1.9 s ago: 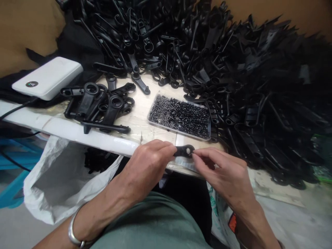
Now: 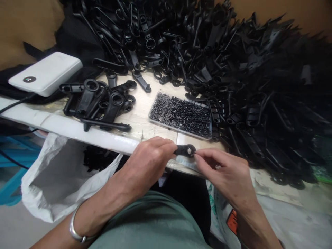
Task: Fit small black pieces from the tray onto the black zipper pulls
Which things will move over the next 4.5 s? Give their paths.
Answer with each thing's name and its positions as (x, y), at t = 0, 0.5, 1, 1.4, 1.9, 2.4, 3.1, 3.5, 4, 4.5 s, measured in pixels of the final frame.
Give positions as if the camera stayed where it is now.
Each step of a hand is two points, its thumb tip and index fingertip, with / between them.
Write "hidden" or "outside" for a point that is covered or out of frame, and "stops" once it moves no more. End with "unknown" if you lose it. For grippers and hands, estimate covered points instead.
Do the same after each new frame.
black plastic pull with ring end: (182, 150) (179, 149) (178, 149) (176, 149) (176, 147) (183, 149) (192, 149) (228, 127) (222, 118) hidden
black plastic pull with ring end: (106, 125) (106, 125) (106, 125) (106, 125) (106, 125) (106, 125) (106, 125) (106, 125) (106, 125) (113, 122)
left hand: (174, 154)/(178, 153) (171, 153)/(177, 155) (170, 154)/(179, 158) (171, 159)/(183, 160) (172, 154)/(178, 160) (166, 155)/(181, 159) (173, 159)/(194, 153) (183, 154)/(200, 143) (116, 113)/(118, 117) (132, 112)/(127, 123)
right hand: (197, 156)/(195, 156) (191, 156)/(189, 159) (191, 155)/(189, 160) (190, 153)/(192, 162) (198, 154)/(190, 159) (208, 159)/(204, 157) (205, 153)/(201, 137) (250, 119)/(241, 101) (236, 108)/(221, 103) (214, 121)/(204, 122)

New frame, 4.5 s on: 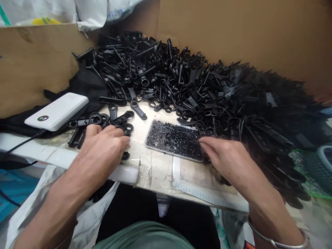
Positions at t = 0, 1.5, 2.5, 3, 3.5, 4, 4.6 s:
black plastic pull with ring end: (115, 154) hidden (167, 170) (166, 170) (166, 171) (167, 173) (168, 174)
small black pin piece: hidden (204, 163) (186, 147) (176, 171) (175, 172) (176, 175) (175, 176)
right hand: (204, 146)/(196, 146) (214, 173)/(209, 164) (188, 148)/(187, 147) (181, 173)/(176, 176) (179, 176)/(179, 188) (185, 180)/(190, 193) (180, 180)/(181, 193)

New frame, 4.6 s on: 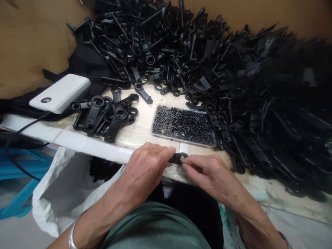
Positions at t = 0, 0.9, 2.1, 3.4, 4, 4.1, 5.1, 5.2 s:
small black pin piece: (182, 160) hidden (190, 134) (189, 144) (190, 148) (188, 148) (186, 163) (185, 163)
tiny metal spring: hidden hidden (181, 127) (187, 143) (188, 148) (187, 148) (185, 160) (184, 161)
left hand: (167, 159)/(173, 156) (162, 122)/(160, 130) (181, 129)/(184, 127) (193, 147)/(190, 139) (191, 154)/(194, 150) (190, 154)/(194, 150) (168, 165)/(173, 162) (168, 166)/(172, 161)
right hand: (187, 164)/(187, 177) (198, 132)/(196, 136) (191, 136)/(190, 132) (190, 147)/(189, 142) (192, 152)/(189, 152) (193, 152)/(188, 153) (191, 165)/(187, 167) (190, 164)/(186, 167)

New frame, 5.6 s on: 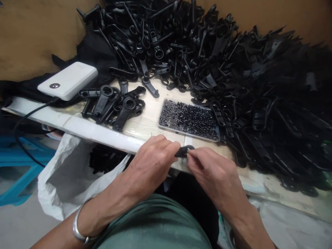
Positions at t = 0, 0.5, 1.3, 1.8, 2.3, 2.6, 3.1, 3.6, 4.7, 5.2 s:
black plastic pull with ring end: (180, 151) (179, 151) (179, 149) (180, 149) (178, 148) (180, 149) (185, 149) (195, 154) (226, 145) hidden
left hand: (174, 156)/(178, 153) (173, 156)/(178, 153) (175, 155)/(174, 163) (176, 156)/(177, 161) (173, 156)/(177, 163) (172, 158)/(182, 161) (168, 157)/(183, 159) (176, 160)/(194, 161) (187, 164)/(202, 155) (124, 125)/(127, 123)
right hand: (191, 157)/(188, 160) (189, 157)/(185, 158) (195, 157)/(192, 164) (198, 155)/(193, 162) (198, 157)/(192, 163) (192, 152)/(196, 161) (199, 152)/(199, 161) (209, 154)/(200, 142) (242, 133)/(232, 117) (248, 113)/(229, 105)

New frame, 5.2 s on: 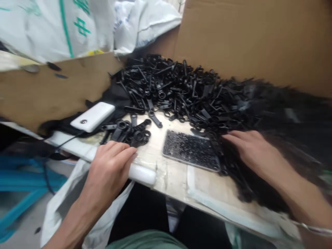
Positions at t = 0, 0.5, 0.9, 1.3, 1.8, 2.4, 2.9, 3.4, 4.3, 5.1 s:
black plastic pull with ring end: (129, 144) (124, 144) (154, 154) (181, 173) (182, 174) (181, 171) (187, 175) (186, 174) (183, 172) (189, 177)
black plastic pull with ring end: (156, 120) (156, 120) (156, 120) (156, 120) (156, 120) (146, 140) (141, 150) stops
black plastic pull with long peg: (134, 111) (134, 111) (134, 111) (134, 111) (134, 111) (134, 111) (138, 105) (143, 99) (137, 131) (137, 131)
left hand: (135, 156)/(137, 154) (135, 148)/(128, 150) (151, 157)/(152, 160) (180, 180)/(182, 176) (179, 177)/(180, 175) (179, 175)/(182, 172) (184, 175)/(181, 175) (182, 172)/(178, 171) (178, 176)/(178, 174) (188, 182)/(191, 178)
right hand: (239, 144)/(223, 136) (230, 150)/(223, 144) (219, 168)/(212, 158) (221, 176)/(214, 164) (164, 130)/(159, 125) (142, 135)/(144, 139) (128, 113)/(126, 115) (137, 94)/(133, 86) (177, 134)/(171, 132) (204, 157)/(205, 161)

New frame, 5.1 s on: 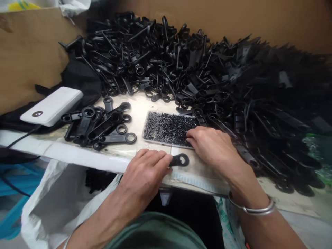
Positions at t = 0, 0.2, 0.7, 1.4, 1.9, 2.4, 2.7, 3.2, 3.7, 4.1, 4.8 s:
small black pin piece: hidden (186, 136) (195, 151) (198, 157) (199, 159) (201, 160) (191, 157) (184, 154) (195, 161) (194, 166) (192, 170)
tiny metal spring: hidden hidden hidden hidden hidden hidden (164, 131) (168, 138) (194, 161) (193, 165) (190, 168)
left hand: (170, 166)/(173, 162) (169, 165)/(171, 162) (166, 163)/(170, 160) (157, 132)/(155, 141) (159, 134)/(159, 142) (161, 132)/(163, 139) (163, 132)/(164, 134) (171, 139)/(169, 137) (200, 164)/(198, 163) (199, 167)/(194, 166) (193, 168)/(192, 166)
right hand: (190, 138)/(191, 141) (189, 137)/(188, 140) (200, 152)/(195, 151) (200, 159)/(198, 158) (203, 162)/(199, 160) (205, 164)/(201, 161) (194, 159)/(191, 158) (188, 155)/(184, 151) (198, 167)/(196, 156) (194, 170)/(200, 157) (196, 172)/(195, 166)

